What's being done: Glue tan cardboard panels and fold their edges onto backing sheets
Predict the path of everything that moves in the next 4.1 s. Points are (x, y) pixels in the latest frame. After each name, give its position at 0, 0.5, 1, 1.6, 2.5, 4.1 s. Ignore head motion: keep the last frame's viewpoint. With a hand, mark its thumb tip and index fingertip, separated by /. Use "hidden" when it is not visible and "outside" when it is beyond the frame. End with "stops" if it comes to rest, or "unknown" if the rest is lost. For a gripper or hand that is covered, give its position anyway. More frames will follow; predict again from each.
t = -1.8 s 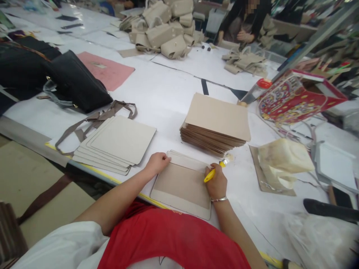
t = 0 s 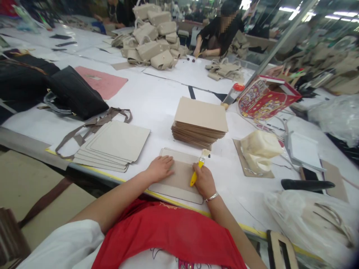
yellow-handled glue brush: (198, 169) (211, 178) (211, 183) (263, 190) (210, 93) (207, 109)
light grey backing sheet: (121, 140) (120, 144) (122, 153) (178, 174) (183, 175) (183, 175)
tan cardboard panel: (201, 114) (201, 114) (201, 114) (201, 114) (201, 114) (193, 110)
left hand: (172, 171)/(173, 163) (117, 165)/(120, 161) (129, 174)/(138, 170) (195, 201)/(200, 191) (210, 139)/(211, 125) (218, 126)/(215, 124)
right hand: (195, 173)/(192, 166) (205, 180)/(203, 174) (204, 182)/(204, 176) (256, 180)/(257, 169) (206, 90)/(207, 95) (204, 111)/(197, 109)

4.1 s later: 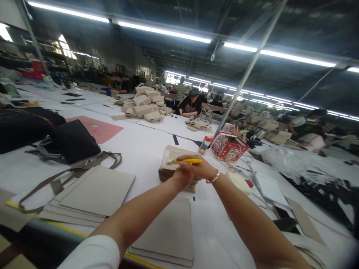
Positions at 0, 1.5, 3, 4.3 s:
yellow-handled glue brush: (184, 161) (194, 225) (191, 223) (179, 198)
tan cardboard panel: (176, 157) (164, 214) (164, 214) (163, 217)
left hand: (194, 172)/(193, 169) (143, 210)/(138, 219) (143, 213)/(137, 217) (160, 230)/(163, 221)
right hand: (182, 163)/(177, 161) (186, 223)/(189, 224) (185, 226)/(186, 224) (177, 194)/(177, 197)

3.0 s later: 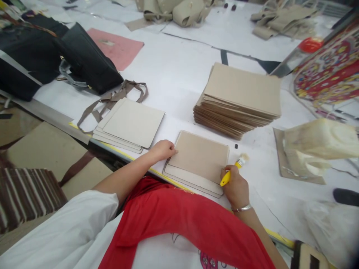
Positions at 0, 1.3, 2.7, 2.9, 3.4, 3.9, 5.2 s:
yellow-handled glue brush: (232, 171) (224, 145) outside outside (356, 237) (274, 179) (252, 177)
translucent white strip: hidden hidden hidden hidden (323, 234) (238, 174) (225, 182)
left hand: (177, 151)/(171, 154) (195, 170)/(198, 163) (191, 174)/(196, 165) (193, 176)/(197, 165) (260, 191)/(253, 195) (247, 169)/(239, 166) (230, 181)/(217, 182)
right hand: (223, 171)/(225, 169) (222, 140)/(221, 143) outside outside (330, 217)/(335, 216) (259, 179)/(267, 178) (236, 177)/(242, 176)

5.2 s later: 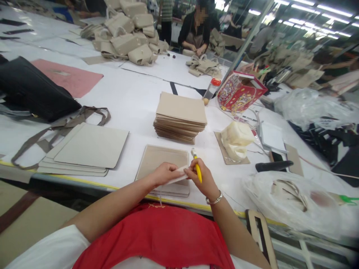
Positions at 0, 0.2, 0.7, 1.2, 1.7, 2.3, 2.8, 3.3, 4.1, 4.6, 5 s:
yellow-handled glue brush: (197, 166) (200, 156) (191, 150) (189, 149) (184, 158) (185, 172) (217, 180) (250, 140) (180, 82) (202, 87) (221, 91)
translucent white strip: (178, 175) (170, 160) (165, 148) (164, 147) (166, 149) (164, 151) hidden hidden hidden hidden hidden
light grey backing sheet: (94, 146) (94, 146) (94, 146) (94, 146) (94, 146) (94, 154) (164, 168) stops
left hand: (184, 174)/(178, 179) (160, 165)/(157, 168) (149, 147)/(147, 151) (149, 147)/(146, 151) (159, 162)/(158, 152) (97, 177)/(107, 169) (173, 195)/(178, 191) (177, 194)/(178, 170) (192, 130)/(190, 113) (192, 124)/(192, 114) (191, 125)/(192, 114)
right hand: (187, 169)/(192, 168) (191, 157)/(195, 157) (182, 151)/(186, 150) (182, 151)/(186, 148) (180, 160)/(179, 154) (176, 175)/(178, 169) (212, 179)/(214, 173) (260, 131)/(242, 130) (176, 79)/(180, 83) unknown

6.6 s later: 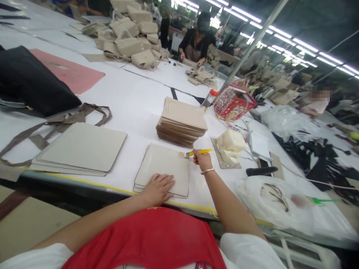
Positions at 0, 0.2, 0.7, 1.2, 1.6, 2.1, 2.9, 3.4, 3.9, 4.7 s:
yellow-handled glue brush: (195, 153) (198, 162) (208, 207) (212, 203) (236, 184) (223, 168) (198, 176) (195, 169) stops
tan cardboard panel: (185, 114) (185, 114) (185, 114) (185, 114) (186, 116) (181, 112) (169, 167) (167, 163) stops
left hand: (173, 194)/(176, 183) (173, 193)/(177, 183) (176, 189)/(178, 181) (182, 169)/(181, 165) (190, 128)/(195, 117) (188, 138)/(181, 132) (147, 162)/(142, 169) (146, 160)/(142, 166) (150, 160)/(143, 167) (146, 161)/(142, 165)
right hand: (193, 149)/(193, 154) (195, 163)/(193, 160) (201, 203)/(196, 197) (204, 200)/(201, 198) (230, 179)/(226, 170) (216, 163)/(216, 162) (191, 176)/(193, 175) (188, 168)/(190, 168) (190, 168)/(191, 167) (186, 168)/(189, 166)

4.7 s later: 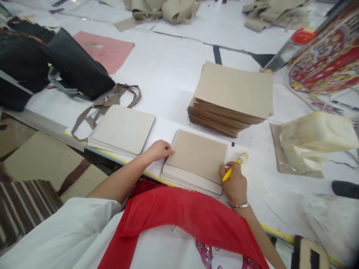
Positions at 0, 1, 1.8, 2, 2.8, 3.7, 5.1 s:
yellow-handled glue brush: (233, 168) (256, 173) (230, 175) (275, 188) (184, 165) (188, 161) (238, 177)
tan cardboard panel: (197, 155) (194, 156) (200, 163) (201, 161) (196, 158) (198, 151) (196, 161)
left hand: (174, 152)/(169, 155) (174, 152)/(165, 149) (189, 156)/(195, 150) (155, 139)/(160, 135) (170, 174)/(168, 158) (168, 173)/(170, 158) (175, 153)/(174, 156)
right hand: (223, 167)/(227, 164) (241, 169)/(253, 167) (221, 175)/(224, 168) (258, 186)/(258, 177) (183, 179)/(182, 175) (189, 175)/(188, 172) (226, 174)/(230, 173)

